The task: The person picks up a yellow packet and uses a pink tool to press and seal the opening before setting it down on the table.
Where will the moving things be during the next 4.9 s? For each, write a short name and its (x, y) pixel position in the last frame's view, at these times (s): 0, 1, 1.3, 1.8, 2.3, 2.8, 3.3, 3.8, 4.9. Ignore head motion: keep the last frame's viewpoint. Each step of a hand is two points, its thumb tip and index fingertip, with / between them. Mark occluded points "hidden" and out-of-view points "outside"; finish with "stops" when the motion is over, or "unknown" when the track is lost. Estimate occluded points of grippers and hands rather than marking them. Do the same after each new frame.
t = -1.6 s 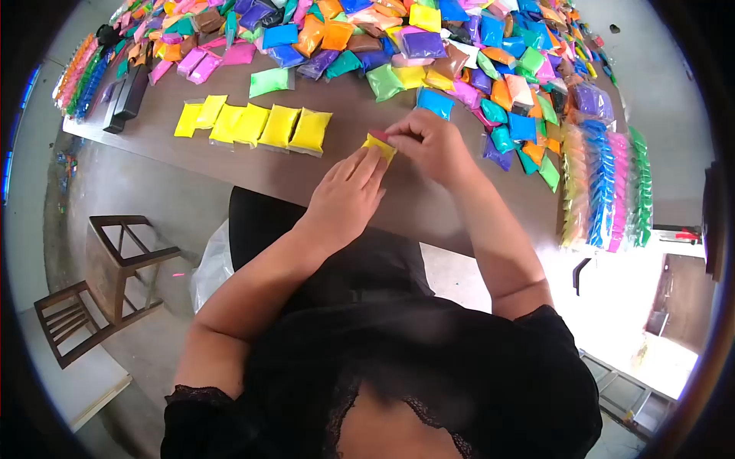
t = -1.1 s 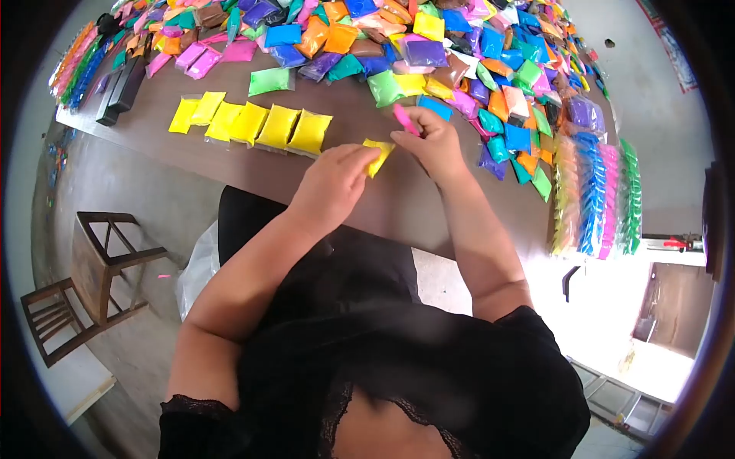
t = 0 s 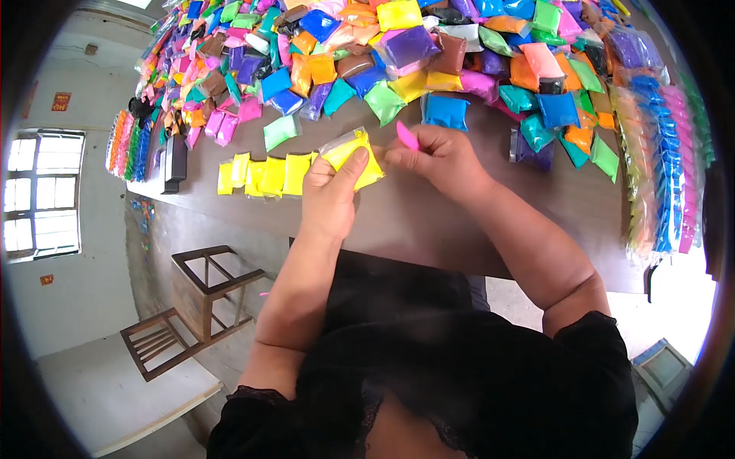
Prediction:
yellow clay packet: (354, 160) (370, 173) (371, 177) (373, 180) (372, 183) (375, 175) (373, 172) (359, 160) (387, 183)
left hand: (361, 153)/(362, 135) (365, 164)/(377, 155) (349, 156)/(370, 152) (370, 171)/(375, 163) (355, 167)/(363, 157) (382, 183)/(378, 162) (364, 163)/(375, 153) (341, 155)/(357, 125) (376, 171)/(380, 158)
right hand: (390, 158)/(386, 147) (392, 157)/(396, 165) (392, 161)/(392, 164) (393, 168)/(394, 167) (391, 167)/(393, 167) (394, 162)/(392, 161) (393, 160)/(394, 159) (385, 166)/(384, 161) unknown

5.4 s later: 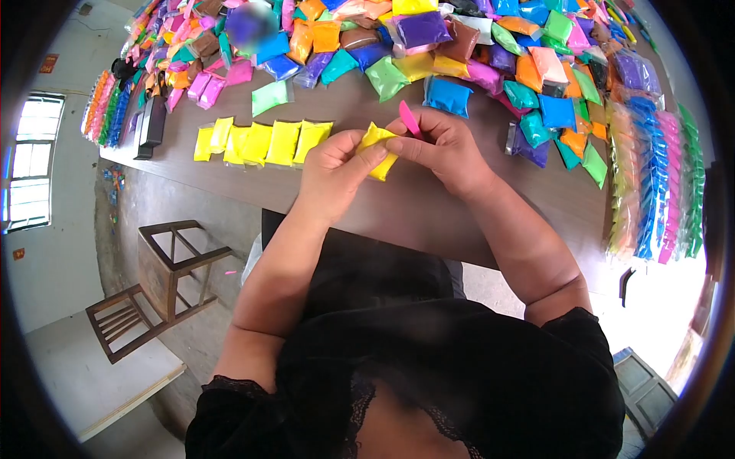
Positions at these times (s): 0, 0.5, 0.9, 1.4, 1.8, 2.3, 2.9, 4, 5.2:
yellow clay packet: (378, 150) (381, 157) (384, 161) (373, 152) (380, 143) (379, 149) (374, 147) (374, 148) (358, 139)
left hand: (380, 148)/(382, 140) (373, 145)/(377, 137) (378, 150)/(381, 143) (370, 137)/(371, 127) (376, 143)/(380, 127) (382, 147)/(384, 132) (368, 137)/(371, 129) (375, 151)/(376, 134) (358, 130)/(364, 116)

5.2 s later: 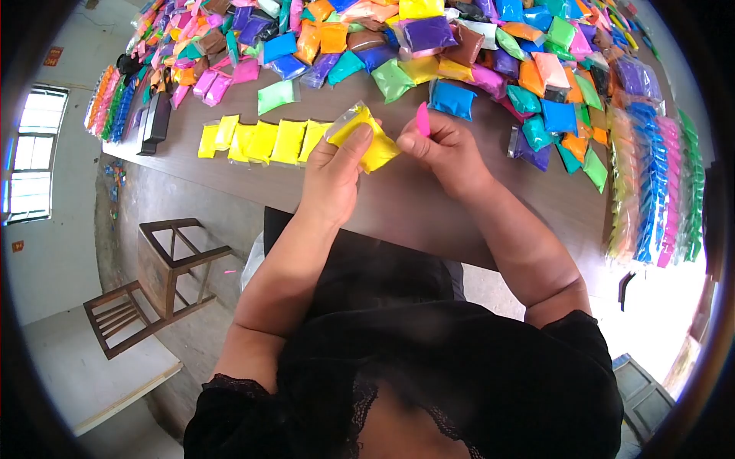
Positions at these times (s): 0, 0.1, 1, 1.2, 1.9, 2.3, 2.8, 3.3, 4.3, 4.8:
yellow clay packet: (364, 139) (371, 145) (380, 158) (382, 141) (378, 146) (374, 136) (383, 166) (386, 162) (394, 206) (377, 204)
pink plastic tool: (423, 119) (426, 110) (421, 120) (427, 114) (424, 118) (427, 115) (456, 83) (450, 78) (400, 105) (484, 160)
left hand: (364, 130)/(370, 116) (377, 140)/(383, 127) (363, 133)/(380, 125) (372, 141)/(380, 128) (373, 142)/(379, 126) (354, 130)/(372, 115) (394, 193)/(388, 158) (389, 189)/(393, 155) (388, 221)/(398, 197) (370, 221)/(382, 201)
right hand: (396, 147)/(395, 147) (403, 131)/(399, 134) (398, 136)/(400, 139) (408, 126)/(403, 131) (399, 135)/(398, 133) (402, 128)/(400, 129) (449, 88)/(429, 95) (449, 84)/(425, 99) (412, 116)/(410, 113) (486, 185)/(493, 184)

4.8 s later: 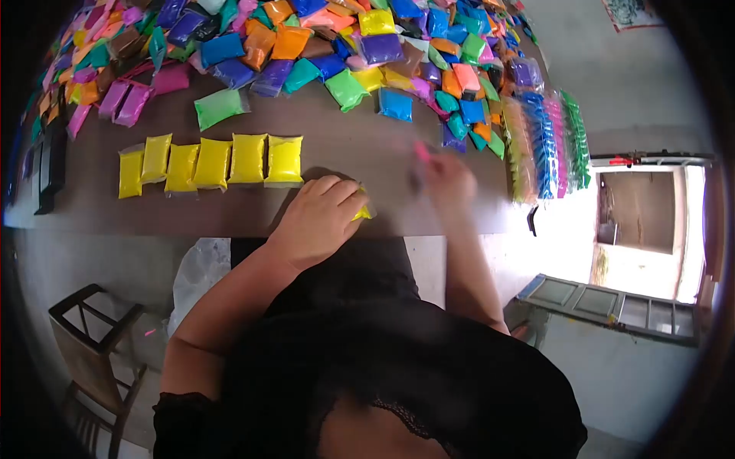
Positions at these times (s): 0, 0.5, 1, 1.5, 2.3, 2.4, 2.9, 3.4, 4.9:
yellow clay packet: (358, 205) (361, 209) (356, 211) (359, 210) (380, 183) stops
pink plastic tool: (423, 153) (419, 178) (358, 135) (394, 154) (495, 214) (464, 199) (400, 180) (389, 169) (388, 172)
left hand: (355, 223)/(365, 201) (353, 224)/(366, 202) (350, 222)/(365, 202) (353, 219)/(370, 203) (378, 184)/(384, 164) (384, 180)/(389, 161) (376, 199)/(384, 188) stops
right hand: (429, 171)/(432, 170) (432, 194)/(434, 188) (370, 148)/(373, 143) (406, 162)/(405, 164) (497, 230)/(498, 225) (474, 216)/(475, 210) (413, 187)/(411, 183) (402, 174)/(399, 172) (405, 170)/(398, 166)

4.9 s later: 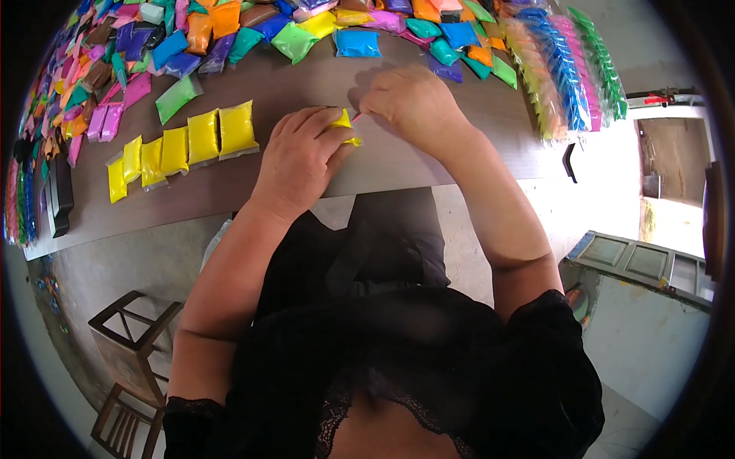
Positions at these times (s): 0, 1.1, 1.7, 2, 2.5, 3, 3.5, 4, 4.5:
pink plastic tool: (356, 116) (362, 116) (359, 116) (358, 113) (357, 120) (357, 142) stops
right hand: (376, 110)/(367, 106) (375, 118)/(375, 114) (372, 117)/(372, 114) (373, 109)/(370, 108) (377, 114)/(367, 113) (378, 131)/(372, 131) (380, 132)/(371, 130) (378, 135)/(373, 135) (380, 138)/(376, 136)

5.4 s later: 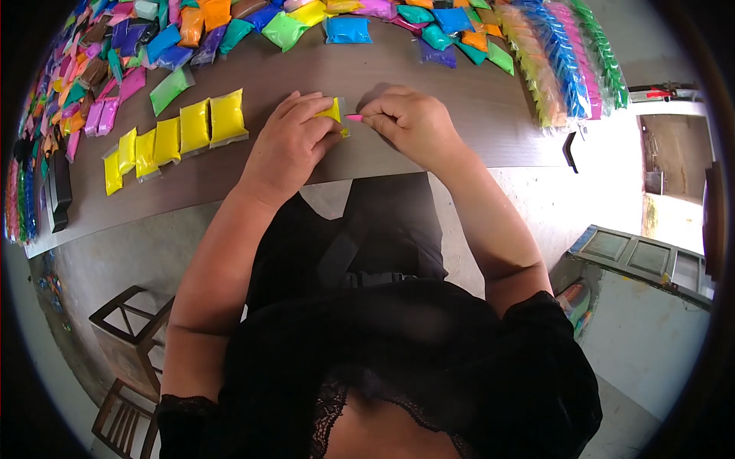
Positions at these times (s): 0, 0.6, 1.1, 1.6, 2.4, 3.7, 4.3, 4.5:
pink plastic tool: (356, 117) (378, 93) (347, 109) (340, 99) (337, 98) (359, 83) (373, 98) (360, 108)
left hand: (333, 136)/(333, 126) (332, 104)/(333, 95) (336, 140)/(337, 118) (336, 139)/(334, 119) (334, 138)/(334, 119) (336, 141)/(336, 123) (322, 101)/(317, 92) (334, 135)/(332, 120)
right hand: (369, 119)/(369, 114) (384, 102)/(383, 96) (362, 113)/(360, 107) (355, 101)/(357, 99) (352, 101)/(357, 102) (375, 91)/(373, 86) (377, 109)/(376, 99) (373, 111)/(370, 103)

